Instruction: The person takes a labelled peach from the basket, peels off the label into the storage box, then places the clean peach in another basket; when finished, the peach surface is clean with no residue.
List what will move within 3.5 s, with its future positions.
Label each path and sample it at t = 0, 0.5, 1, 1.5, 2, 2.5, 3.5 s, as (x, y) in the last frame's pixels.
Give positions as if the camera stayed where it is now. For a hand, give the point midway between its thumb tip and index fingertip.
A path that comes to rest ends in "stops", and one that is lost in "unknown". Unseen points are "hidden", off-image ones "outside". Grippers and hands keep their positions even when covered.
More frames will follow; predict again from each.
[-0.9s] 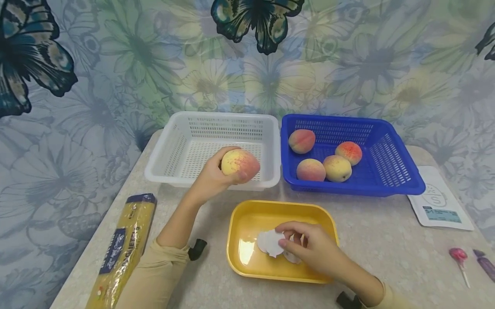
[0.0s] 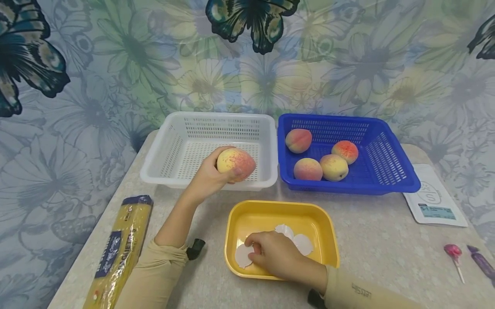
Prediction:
yellow-pink peach: (236, 164) (237, 165) (257, 165) (301, 162) (347, 156) (362, 161) (374, 171)
left hand: (234, 160) (235, 161) (257, 162) (302, 159) (346, 155) (360, 158) (367, 168)
right hand: (242, 252) (246, 246) (314, 194) (380, 169) (387, 171) stops

